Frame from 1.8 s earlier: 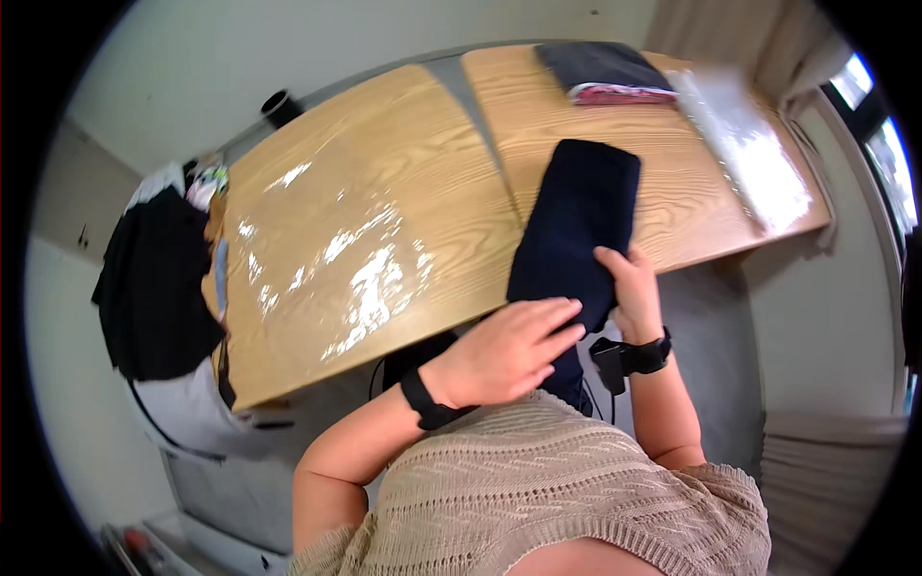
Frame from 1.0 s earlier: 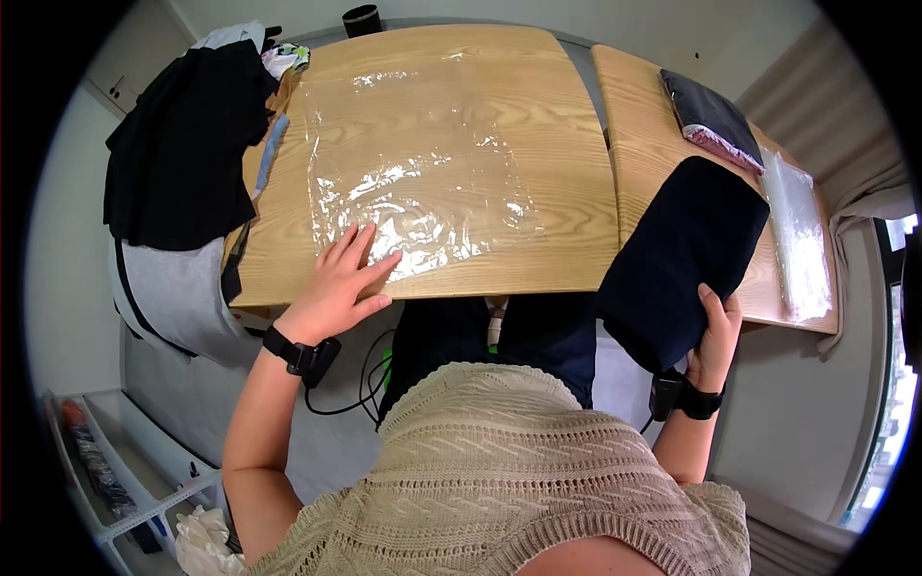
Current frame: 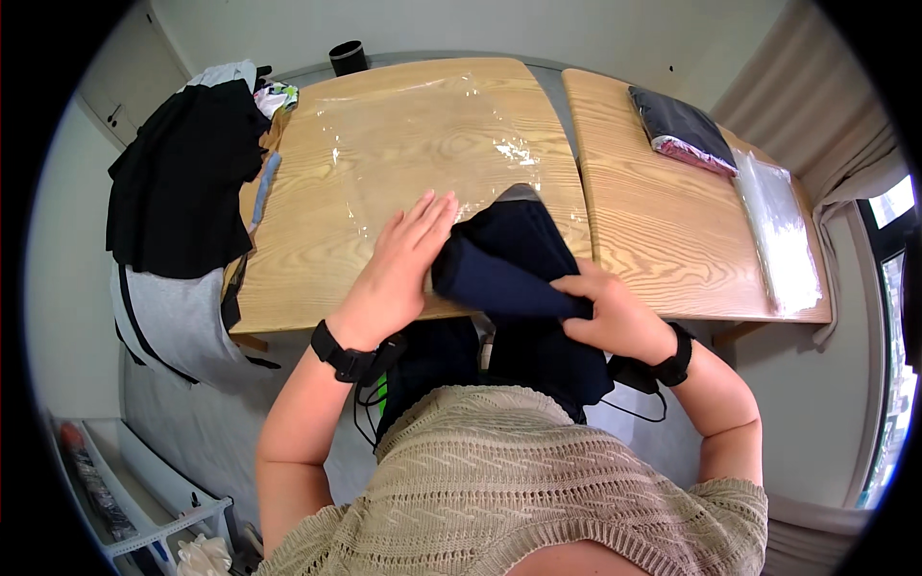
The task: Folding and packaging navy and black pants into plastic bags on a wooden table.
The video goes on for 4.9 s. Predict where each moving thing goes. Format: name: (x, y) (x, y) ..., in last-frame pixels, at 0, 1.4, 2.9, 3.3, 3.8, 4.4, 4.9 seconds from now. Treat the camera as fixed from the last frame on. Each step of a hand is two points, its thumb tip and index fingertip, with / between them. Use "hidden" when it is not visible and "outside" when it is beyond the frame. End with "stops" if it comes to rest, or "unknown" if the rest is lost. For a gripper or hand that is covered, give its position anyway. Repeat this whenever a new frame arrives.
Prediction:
folded navy pants: (507, 259) (497, 156) (449, 167) (449, 173) (446, 186) (448, 181) (435, 186)
clear plastic bag: (432, 180) (494, 182) (458, 196) (460, 199) (456, 233) (456, 221) (434, 218)
left hand: (411, 265)/(454, 204) (503, 291)/(558, 243) (421, 333)/(433, 287) (432, 327)/(443, 278) (336, 326)/(339, 285) (363, 270)/(385, 254) (320, 162)/(336, 170)
right hand: (569, 322)/(547, 290) (497, 185)/(512, 176) (456, 244)/(452, 187) (490, 191)/(522, 161) (581, 310)/(566, 282) (558, 265)/(542, 215) (574, 234)/(551, 200)

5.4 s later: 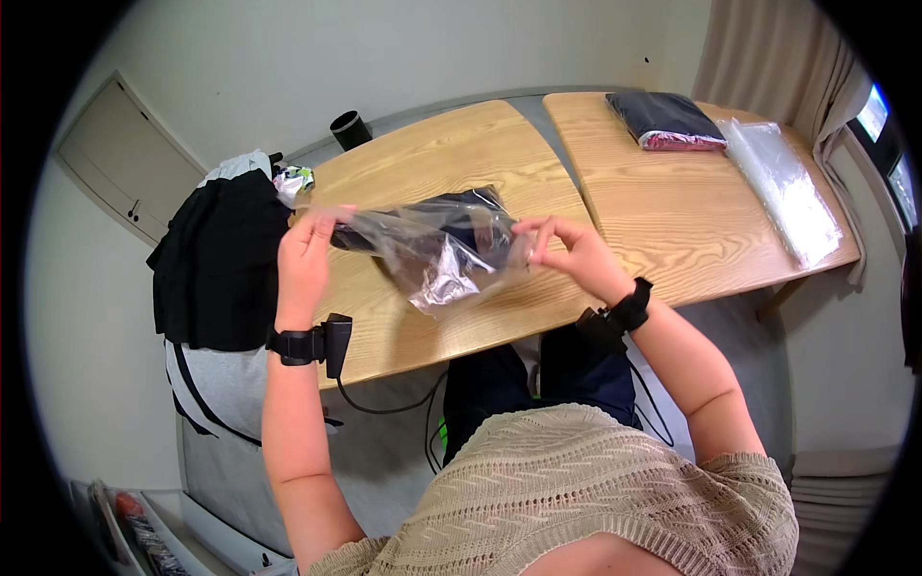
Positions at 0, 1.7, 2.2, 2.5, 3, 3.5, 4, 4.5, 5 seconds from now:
folded navy pants: (435, 233) (498, 264) (494, 265) (497, 265) (495, 260) (493, 259) (498, 261) (501, 255) (494, 261)
clear plastic bag: (439, 248) (501, 267) (496, 267) (499, 267) (497, 262) (495, 261) (500, 262) (503, 256) (497, 263)
left hand: (330, 213)/(349, 220) (407, 313)/(427, 332) (412, 309)/(426, 328) (417, 307)/(427, 326) (493, 296)/(491, 243) unknown
right hand: (532, 258)/(543, 256) (610, 274)/(602, 290) (559, 301)/(558, 283) (503, 294)/(498, 258) (506, 286)/(501, 244) (505, 291)/(503, 252) (508, 288)/(507, 250) (499, 302)/(500, 267) (514, 298)/(513, 260)

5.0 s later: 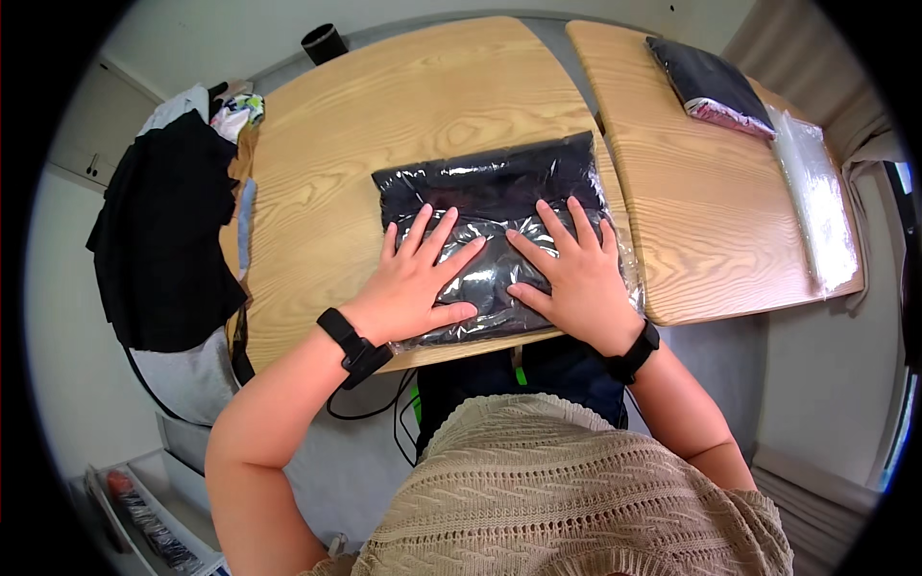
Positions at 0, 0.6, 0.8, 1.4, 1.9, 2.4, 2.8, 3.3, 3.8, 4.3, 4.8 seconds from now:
folded navy pants: (493, 235) (494, 237) (499, 239) (499, 229) (486, 211) (460, 209) (470, 235) (479, 234) stops
clear plastic bag: (496, 238) (497, 241) (504, 242) (499, 233) (486, 207) (460, 205) (470, 235) (479, 234) stops
left hand: (468, 313)/(476, 243) (449, 286)/(461, 236) (417, 300)/(426, 275) (403, 312)/(407, 282) (331, 249)/(337, 231) (291, 248)/(297, 242) (364, 221)/(344, 195) unknown
right hand: (515, 286)/(517, 235) (541, 284)/(527, 237) (576, 322)/(564, 296) (590, 325)/(597, 259) (590, 227)/(591, 196) (629, 158)/(622, 155) (567, 182)/(578, 157) (516, 257)/(484, 211) (516, 259)/(487, 215) (560, 178)/(568, 140) (551, 188)/(570, 197)

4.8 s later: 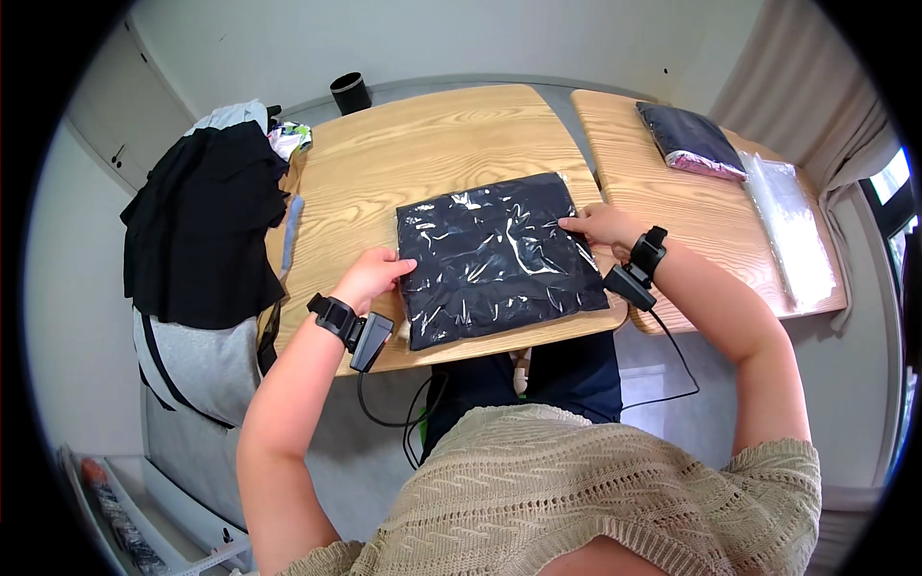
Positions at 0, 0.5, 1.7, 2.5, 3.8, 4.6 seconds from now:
folded navy pants: (497, 259) (536, 247) (688, 135) (700, 134) stops
clear plastic bag: (497, 259) (536, 247) (688, 135) (700, 134) stops
black shorts: (205, 228) (205, 228) (205, 228) (205, 228) (203, 228) (459, 215)
left hand: (412, 260)/(410, 267) (458, 245)/(455, 243) (655, 128)/(649, 123) (605, 110)/(611, 113) (166, 289)/(168, 303) (498, 100)/(510, 104)
right hand: (558, 225)/(573, 233) (606, 221)/(609, 216) (708, 148)/(717, 137) (683, 170)/(687, 144) (663, 274)/(658, 271) (648, 262)/(606, 264)

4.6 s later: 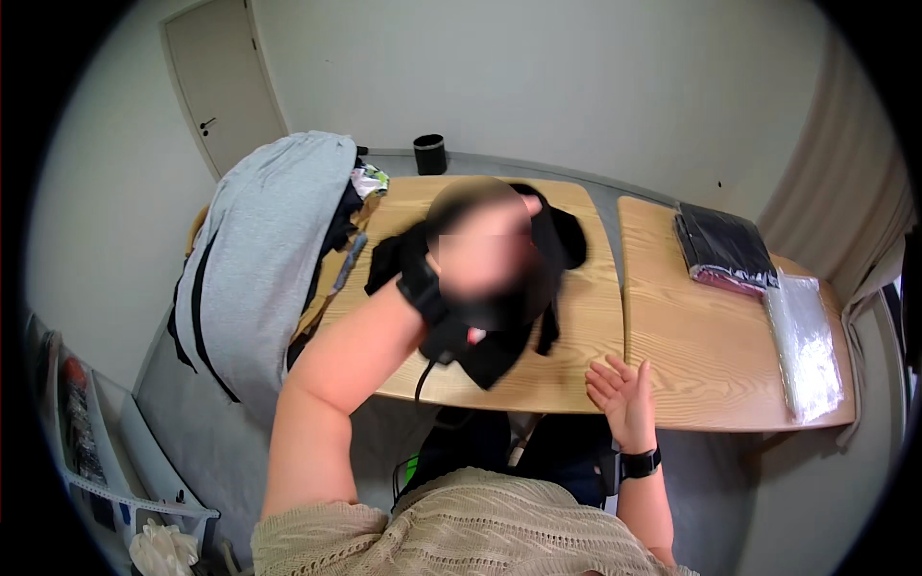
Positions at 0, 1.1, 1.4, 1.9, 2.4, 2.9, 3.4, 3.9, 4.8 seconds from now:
black shorts: (490, 288) (570, 371) (585, 373) (620, 369) (748, 433) (727, 496) (750, 465) (724, 467) (728, 442)
left hand: (534, 199)/(544, 203) (527, 264)/(521, 261) (550, 269)/(550, 265) (572, 271)/(578, 256) (771, 335)/(771, 319) (769, 402)/(770, 401) (772, 404)/(790, 379) (759, 412)/(807, 355) (740, 401)/(746, 382)
right hand: (646, 359)/(609, 357) (704, 373)/(707, 352) (657, 329)/(673, 315) (758, 400)/(759, 378) (834, 513)/(839, 490) (814, 487)/(809, 479) (794, 402)/(790, 375) (773, 407)/(770, 381) (774, 430)/(785, 431)

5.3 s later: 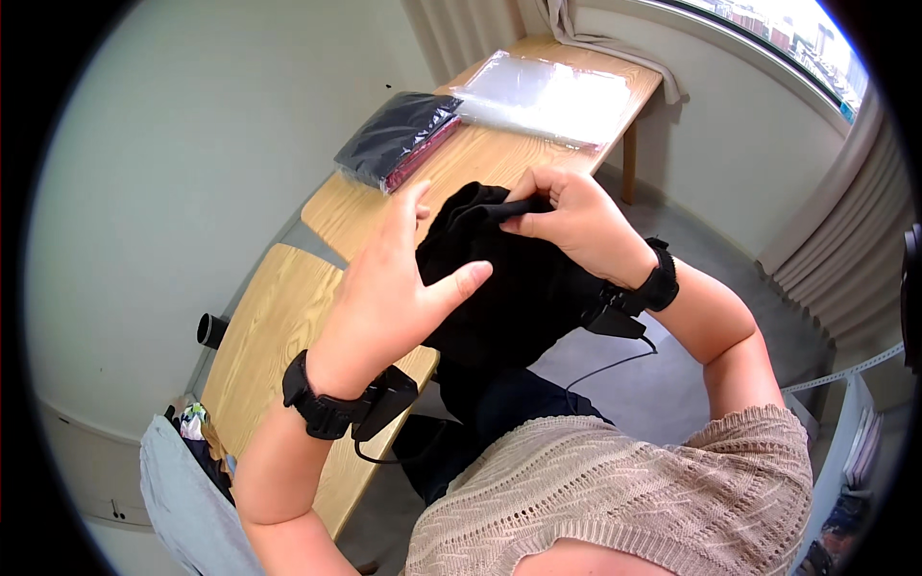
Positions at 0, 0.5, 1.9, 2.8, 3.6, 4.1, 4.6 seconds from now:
black shorts: (507, 288) (471, 281) (324, 410) (345, 406) (341, 400) (350, 393) (351, 393)
left hand: (476, 270)/(429, 199) (402, 249)/(385, 227) (339, 467)/(301, 443) (411, 464)/(368, 428) (409, 463)/(366, 427) unknown
right hand: (512, 227)/(511, 217) (602, 182)/(601, 146) (406, 394)/(372, 375) (344, 314)/(328, 296) (330, 285)/(341, 286) (325, 292)/(339, 295) (312, 293)/(318, 292)

